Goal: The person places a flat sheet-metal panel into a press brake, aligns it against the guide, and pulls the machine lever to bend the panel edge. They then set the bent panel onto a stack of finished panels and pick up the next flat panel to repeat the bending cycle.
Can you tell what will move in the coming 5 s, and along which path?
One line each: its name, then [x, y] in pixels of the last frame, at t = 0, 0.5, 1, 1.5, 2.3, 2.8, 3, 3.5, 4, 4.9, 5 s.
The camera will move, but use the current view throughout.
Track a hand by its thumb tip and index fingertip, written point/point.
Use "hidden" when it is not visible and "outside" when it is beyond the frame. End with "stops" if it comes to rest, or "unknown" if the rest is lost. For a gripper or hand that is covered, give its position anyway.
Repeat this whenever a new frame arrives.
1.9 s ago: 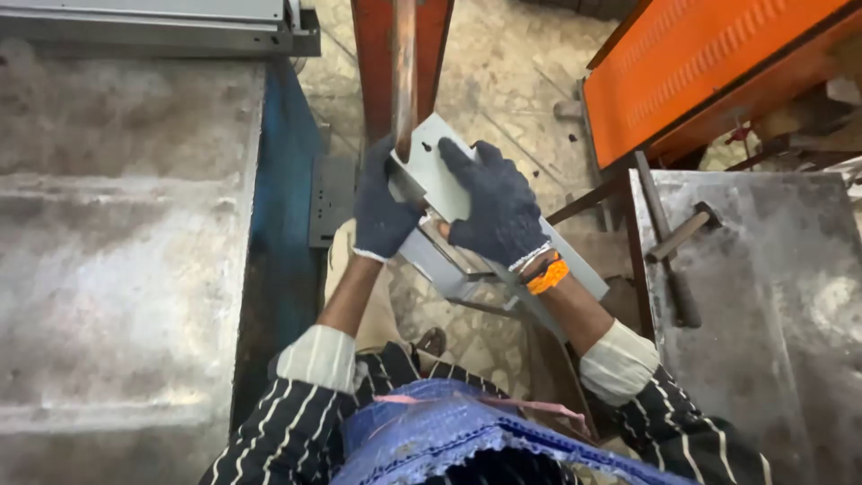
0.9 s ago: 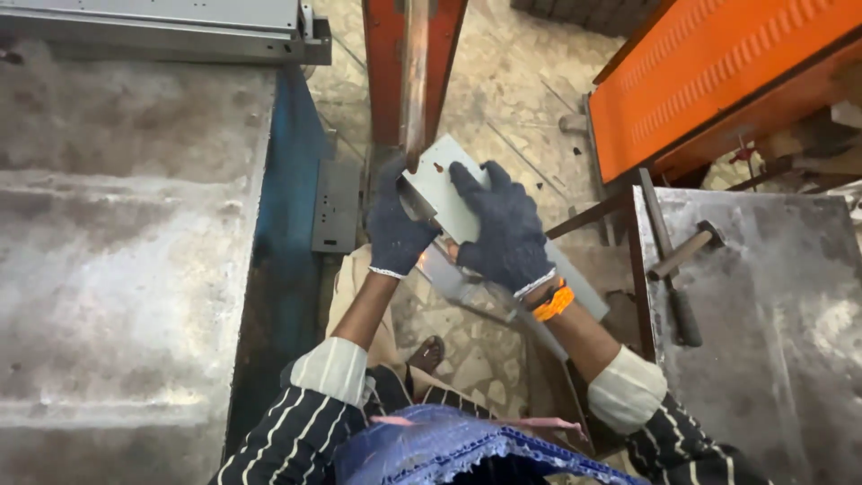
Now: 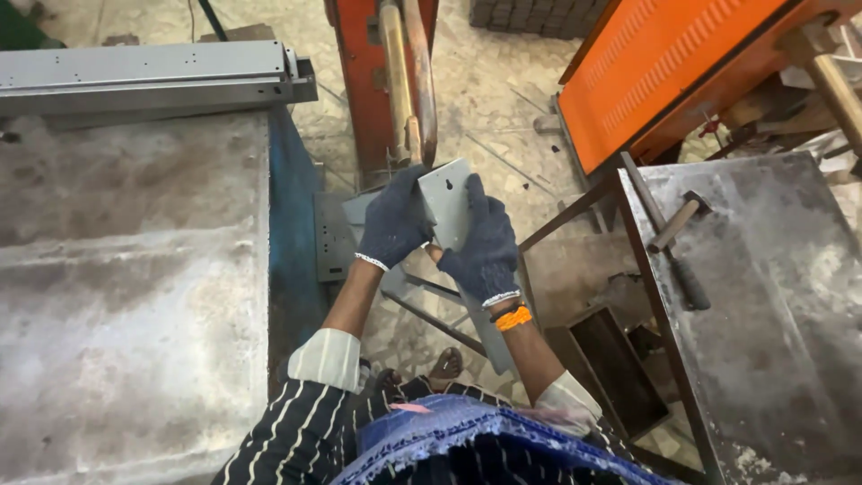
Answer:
grey sheet-metal frame with vents: [451, 256] [471, 278] [489, 328] [491, 327] [505, 304] [426, 263] [440, 277] [418, 299] [406, 304] [378, 327] [373, 321]
left hand: [435, 221]/[423, 170] [430, 237]/[409, 188] [400, 289]/[413, 247] [351, 277]/[363, 275] [452, 259]/[441, 236] [547, 276]/[553, 249] [481, 248]/[483, 228] [479, 267]/[486, 238] [325, 217]/[324, 221] [343, 231]/[351, 245] [340, 226]/[348, 241]
right hand: [433, 250]/[480, 176] [436, 270]/[460, 193] [450, 326]/[468, 247] [462, 349]/[474, 259] [676, 320]/[727, 223] [510, 298]/[515, 277] [503, 304]/[520, 284] [453, 307]/[457, 297] [459, 313]/[462, 296] [455, 264]/[441, 245] [447, 248]/[431, 240]

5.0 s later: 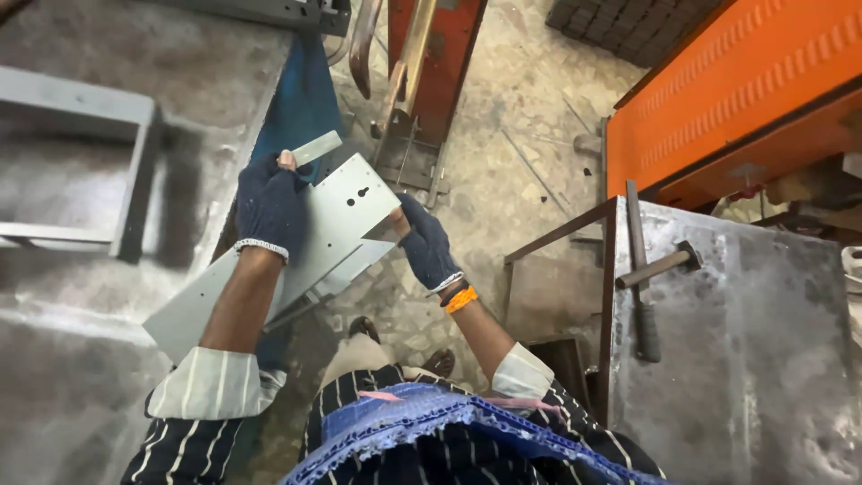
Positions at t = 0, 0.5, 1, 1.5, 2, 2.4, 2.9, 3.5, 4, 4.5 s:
grey sheet-metal frame with vents: [296, 256] [333, 192] [343, 173] [323, 191] [318, 196] [332, 197] stops
small flat metal strip: [315, 150] [348, 105] [367, 76] [342, 103] [357, 178] [435, 155] [416, 133] [411, 121] [421, 130] [418, 139]
left hand: [289, 150]/[299, 170] [321, 98]/[334, 119] [339, 75]/[341, 85] [319, 105]/[326, 126] [334, 159]/[340, 156] [348, 139]/[344, 104] [352, 143]/[350, 109] [353, 142]/[348, 108] [357, 139]/[355, 110] [352, 141]/[352, 113]
right hand: [393, 209]/[388, 199] [367, 199]/[427, 133] [384, 162]/[423, 108] [375, 178]/[421, 115] [342, 186]/[356, 179] [444, 165]/[446, 152] [420, 141]/[418, 122] [420, 123]/[410, 113] [416, 135]/[410, 115] [412, 144]/[411, 127]

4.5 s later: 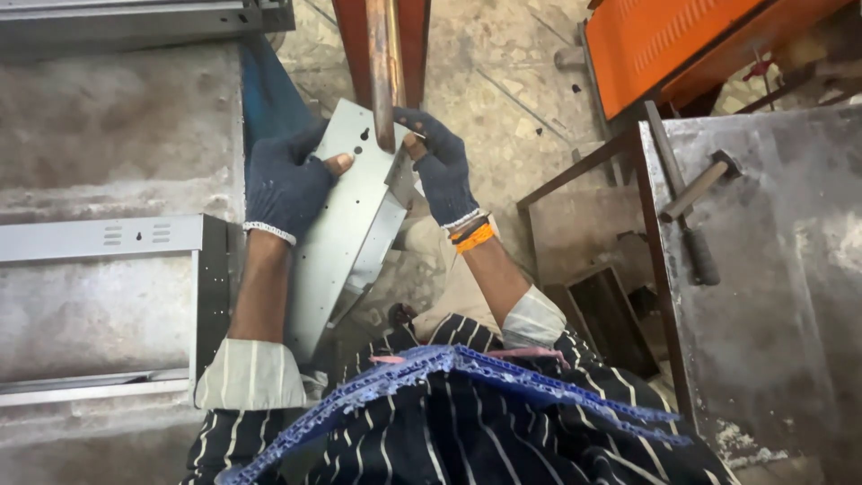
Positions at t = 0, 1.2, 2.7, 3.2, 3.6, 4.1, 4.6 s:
grey sheet-metal frame with vents: [343, 222] [343, 231] [340, 197] [286, 206] [292, 212] [315, 238] [357, 286]
left hand: [346, 160]/[335, 129] [343, 161]/[324, 131] [348, 131]/[337, 103] [338, 133]/[326, 122] [338, 131]/[324, 129] [336, 134]/[329, 155] [350, 164]/[342, 196]
right hand: [406, 140]/[399, 121] [369, 173]/[396, 117] [381, 160]/[409, 100] [367, 213]/[400, 139] [396, 206]/[403, 134] [420, 166]/[413, 142] [449, 205]/[443, 184]

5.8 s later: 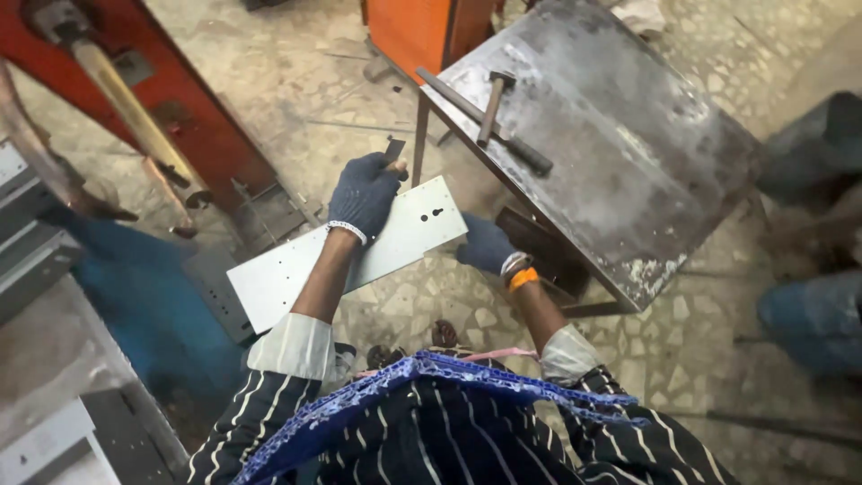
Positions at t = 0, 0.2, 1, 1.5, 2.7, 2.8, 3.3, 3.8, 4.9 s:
grey sheet-metal frame with vents: [357, 256] [360, 235] [603, 158] [690, 97] [605, 59] stops
grey sheet-metal frame with vents: [74, 451] [74, 451] [74, 451] [74, 451] [74, 451] [74, 451] outside outside outside
small flat metal strip: [393, 151] [393, 136] [412, 75] [427, 92] [295, 254] [259, 287] [88, 437] hidden hidden
left hand: [402, 163]/[397, 174] [402, 150]/[398, 159] [421, 79]/[423, 83] [436, 88]/[440, 101] [307, 231]/[315, 233] [267, 264]/[277, 268] [82, 410]/[81, 422] [111, 456]/[104, 475] [261, 287]/[251, 299]
right hand: [460, 245]/[446, 220] [449, 241]/[462, 222] [567, 77]/[604, 68] outside [350, 196]/[336, 170] [311, 229]/[296, 211] [187, 328]/[173, 316] [158, 370]/[147, 357] [266, 297]/[263, 293]

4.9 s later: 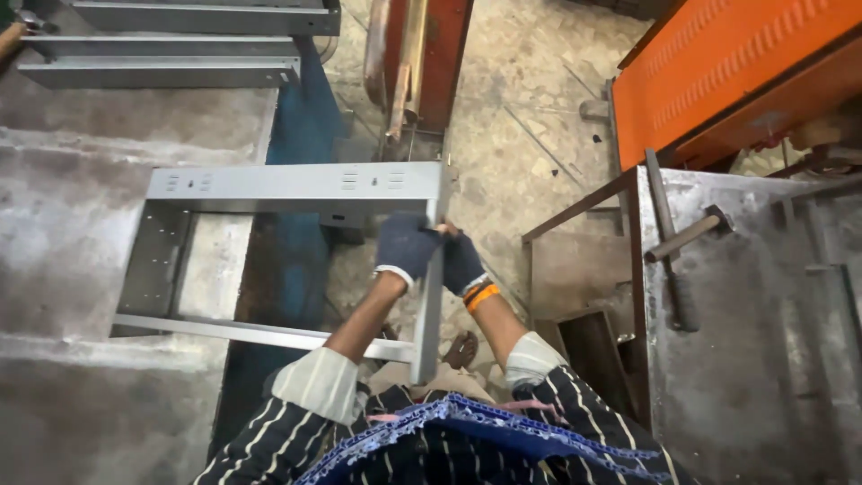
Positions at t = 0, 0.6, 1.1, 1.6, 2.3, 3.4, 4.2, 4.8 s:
grey sheet-metal frame with vents: [280, 263] [530, 286] [498, 280] [405, 259] [380, 244] [391, 241] [367, 222] [337, 225]
small flat metal strip: hidden hidden [425, 250] [366, 222] [355, 212] [363, 212] hidden hidden
left hand: [445, 228]/[427, 229] [494, 226]/[491, 219] [450, 237]/[448, 226] [388, 208]/[388, 196] [379, 200]/[378, 187] [386, 199]/[387, 189] [353, 189]/[366, 185] [319, 173]/[305, 119]
right hand: [430, 234]/[425, 228] [531, 219]/[506, 199] [475, 215]/[457, 200] [419, 197]/[407, 182] [495, 159]/[503, 117] [412, 155]/[432, 108] [368, 214]/[394, 124] [373, 214]/[399, 124]

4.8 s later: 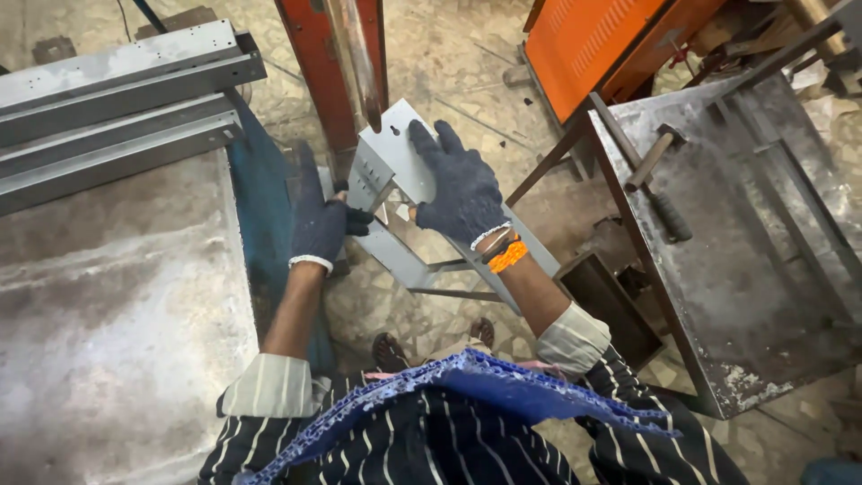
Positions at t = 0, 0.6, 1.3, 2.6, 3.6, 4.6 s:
grey sheet-metal frame with vents: [438, 216] [436, 217] [437, 215] [440, 213] [455, 216] [455, 220]
small flat metal strip: hidden [355, 153] [359, 145] [360, 137] [358, 145] hidden
left hand: [346, 196]/[314, 151] [360, 154]/[359, 130] [399, 161]/[379, 125] [368, 138]/[367, 121] [365, 140]/[359, 132] [410, 185]/[373, 128]

